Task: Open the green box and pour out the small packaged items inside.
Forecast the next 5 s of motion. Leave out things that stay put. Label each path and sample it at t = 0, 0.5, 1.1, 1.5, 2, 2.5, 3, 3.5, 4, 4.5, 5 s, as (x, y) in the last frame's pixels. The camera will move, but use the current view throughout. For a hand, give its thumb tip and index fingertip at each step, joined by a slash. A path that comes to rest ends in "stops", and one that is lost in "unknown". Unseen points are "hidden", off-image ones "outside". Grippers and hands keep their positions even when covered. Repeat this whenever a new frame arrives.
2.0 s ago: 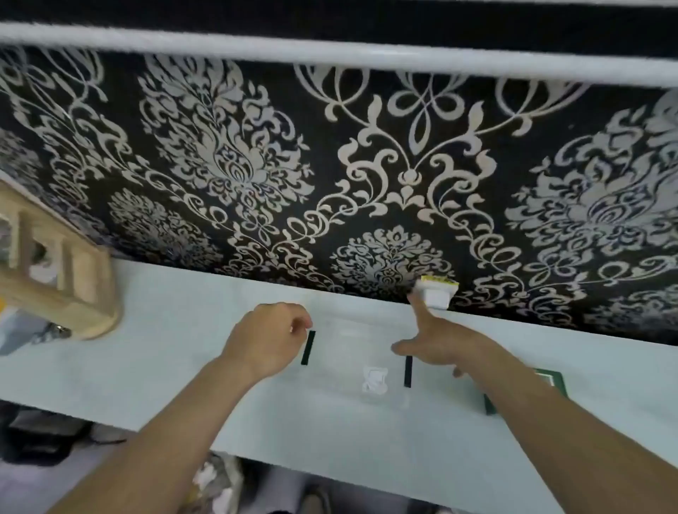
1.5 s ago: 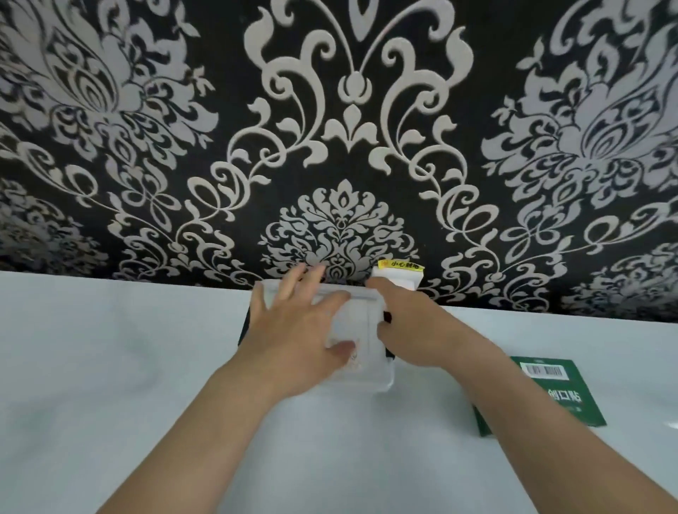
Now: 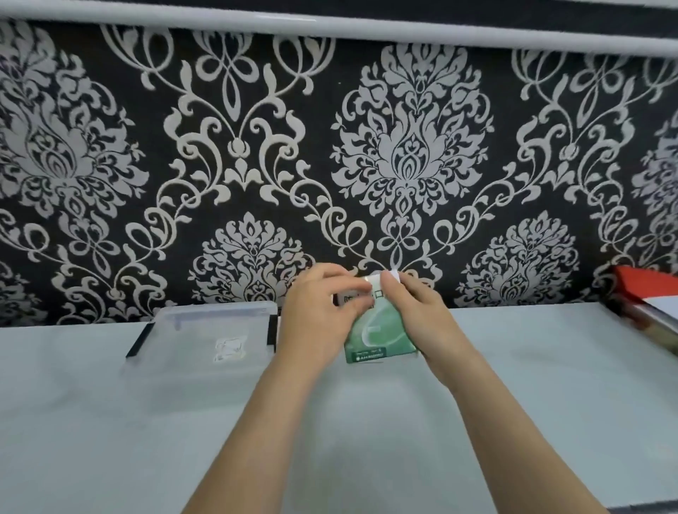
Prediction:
green and white bandage box: (377, 322) (371, 337) (399, 355) (384, 353) (376, 357) (367, 358) (370, 353) (371, 356) (380, 317) (385, 315) (412, 298)
left hand: (371, 297)/(370, 282) (345, 290)/(349, 302) (381, 321)/(371, 293) (341, 281)/(329, 273) (335, 295)/(333, 293) (332, 318)/(346, 280) (352, 307)/(364, 296) (387, 359)/(374, 297) (361, 326)/(368, 324) (358, 315)/(362, 318) (325, 309)/(332, 309)
right hand: (381, 273)/(367, 282) (361, 290)/(352, 301) (393, 331)/(379, 296) (391, 368)/(374, 301) (391, 308)/(407, 285) (389, 311)/(387, 326) (395, 311)/(394, 295) (376, 386)/(363, 329) (378, 349)/(387, 295) (387, 342)/(399, 290) (424, 324)/(441, 275)

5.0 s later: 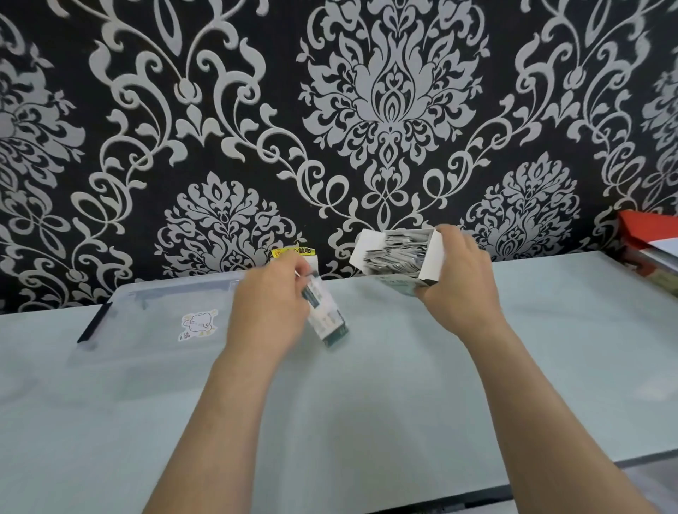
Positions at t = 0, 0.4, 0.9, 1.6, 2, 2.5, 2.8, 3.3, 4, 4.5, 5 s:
green and white bandage box: (402, 258) (372, 272) (402, 267) (381, 267) (427, 265) (421, 270) (420, 266) (418, 266) (401, 278) (402, 268) (395, 274)
bunch of wrapped bandages: (324, 313) (331, 359) (335, 329) (342, 353) (352, 327) (374, 351) (379, 353) stops
left hand: (302, 275)/(311, 274) (351, 283)/(352, 273) (316, 289)/(329, 279) (345, 263)/(354, 246) (324, 274)/(334, 281) (356, 308)/(344, 306) (338, 280)/(340, 273) (339, 299)/(354, 270) (372, 274)/(388, 274) (378, 282)/(384, 276) (385, 288)/(384, 282)
right hand: (416, 284)/(432, 228) (371, 302)/(386, 249) (410, 295)/(429, 244) (398, 296)/(404, 243) (440, 293)/(456, 243) (441, 297)/(447, 247) (439, 293)/(445, 244) (442, 289)/(445, 239) (429, 299)/(414, 245) (421, 293)/(421, 237) (421, 295)/(406, 244)

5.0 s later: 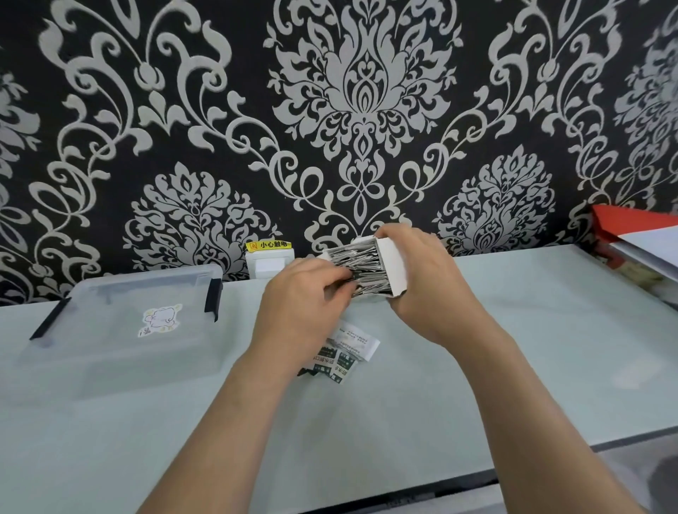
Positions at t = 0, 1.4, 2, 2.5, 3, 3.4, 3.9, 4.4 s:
green and white bandage box: (366, 267) (374, 242) (386, 269) (425, 266) (423, 262) (403, 266) (381, 277) (415, 268)
bunch of wrapped bandages: (339, 353) (339, 353) (339, 353) (339, 353) (357, 348) (343, 350) stops
left hand: (353, 281)/(353, 276) (376, 294)/(336, 206) (385, 285)/(399, 275) (316, 255)/(320, 245) (370, 323)/(378, 306) (359, 271)/(366, 277) (372, 282)/(365, 283) (307, 262)/(313, 272)
right hand: (392, 289)/(376, 237) (377, 263)/(390, 238) (397, 293)/(398, 241) (434, 291)/(450, 239) (435, 291)/(452, 238) (416, 298)/(429, 242) (397, 304)/(398, 248) (436, 296)/(440, 240)

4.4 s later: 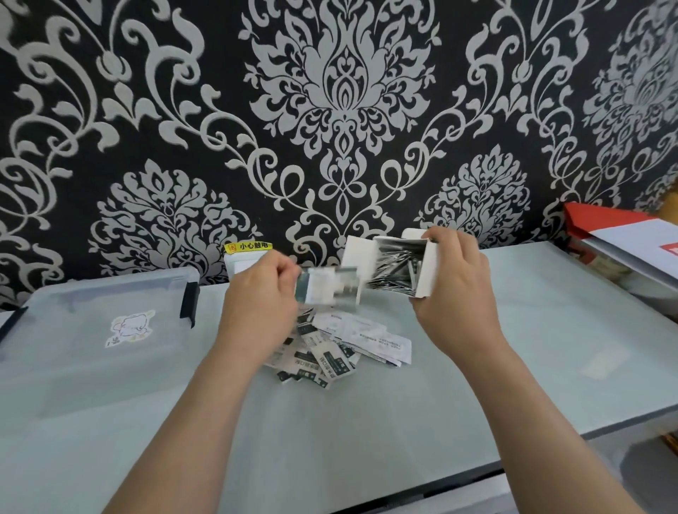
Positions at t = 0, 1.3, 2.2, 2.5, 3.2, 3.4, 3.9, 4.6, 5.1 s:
green and white bandage box: (398, 266) (334, 278) (316, 291) (326, 286) (431, 290) (422, 296) (434, 282) (423, 277) (446, 274)
bunch of wrapped bandages: (326, 347) (326, 347) (326, 347) (326, 347) (326, 347) (326, 347) (365, 345) (350, 343) (359, 355)
left hand: (288, 262)/(295, 273) (298, 307)/(279, 261) (295, 330)/(286, 303) (267, 332)/(271, 326) (303, 324)/(318, 322) (367, 335)/(370, 305) (340, 291)/(347, 278) (389, 340)/(382, 303) (353, 322)/(369, 305)
right hand: (420, 294)/(423, 237) (375, 319)/(344, 260) (350, 337)/(321, 272) (358, 327)/(339, 265) (450, 318)/(449, 267) (424, 324)/(438, 271) (454, 314)/(455, 257) (450, 318)/(442, 260) (470, 312)/(470, 254)

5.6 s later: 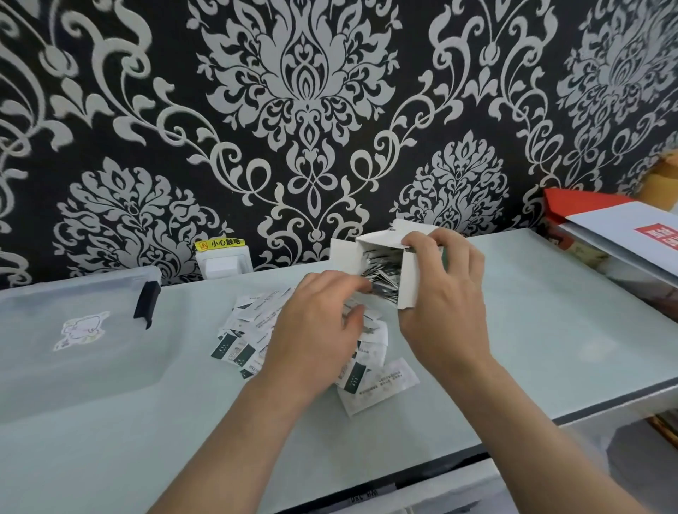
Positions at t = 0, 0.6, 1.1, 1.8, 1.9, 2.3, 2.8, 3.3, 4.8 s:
green and white bandage box: (387, 265) (386, 260) (385, 262) (406, 259) (414, 268) (426, 271) (412, 279) (411, 273) (394, 230)
left hand: (357, 303)/(369, 285) (320, 277)/(329, 265) (364, 294)/(383, 266) (361, 262)/(367, 265) (350, 269)/(356, 276) (347, 297)/(383, 288) (364, 296)/(363, 283) (301, 288)/(306, 282) (356, 314)/(345, 270)
right hand: (416, 305)/(409, 240) (407, 290)/(409, 234) (402, 294)/(406, 239) (428, 292)/(428, 237) (439, 296)/(433, 240) (453, 309)/(443, 254) (426, 307)/(417, 258) (421, 306)/(408, 254) (417, 265)/(374, 240)

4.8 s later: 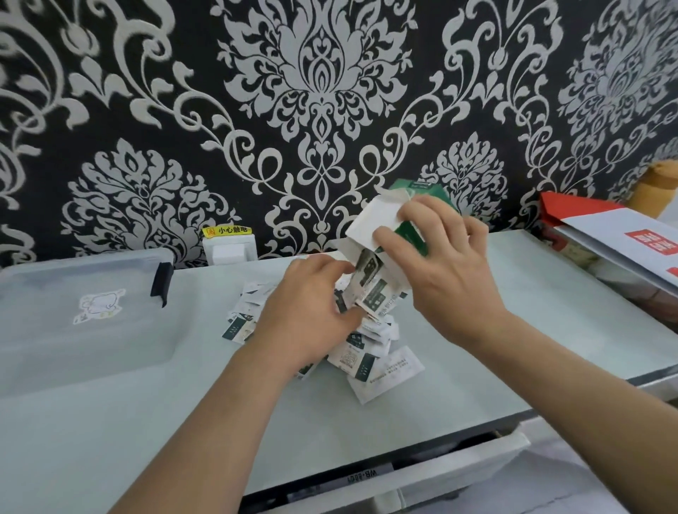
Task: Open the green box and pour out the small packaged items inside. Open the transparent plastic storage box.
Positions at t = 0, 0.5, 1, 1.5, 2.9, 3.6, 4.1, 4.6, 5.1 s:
green and white bandage box: (398, 225) (406, 210) (434, 212) (434, 217) (474, 269) stops
transparent plastic storage box with lid: (76, 313) (76, 313) (76, 313) (76, 313) (76, 313) (133, 319) (129, 323) (142, 331) (157, 314)
bunch of wrapped bandages: (344, 334) (344, 334) (329, 311) (331, 309) (352, 315) stops
left hand: (365, 301)/(355, 259) (334, 285)/(343, 260) (396, 348)/(394, 307) (412, 355)/(408, 297) (224, 292)/(240, 260) outside outside outside outside
right hand: (426, 256)/(387, 230) (440, 244)/(395, 211) (472, 245)/(428, 218) (478, 247)/(437, 223) (275, 311)/(268, 264) (205, 278)/(196, 263) (190, 281)/(192, 299) (201, 285)/(212, 302) (203, 268)/(201, 282)

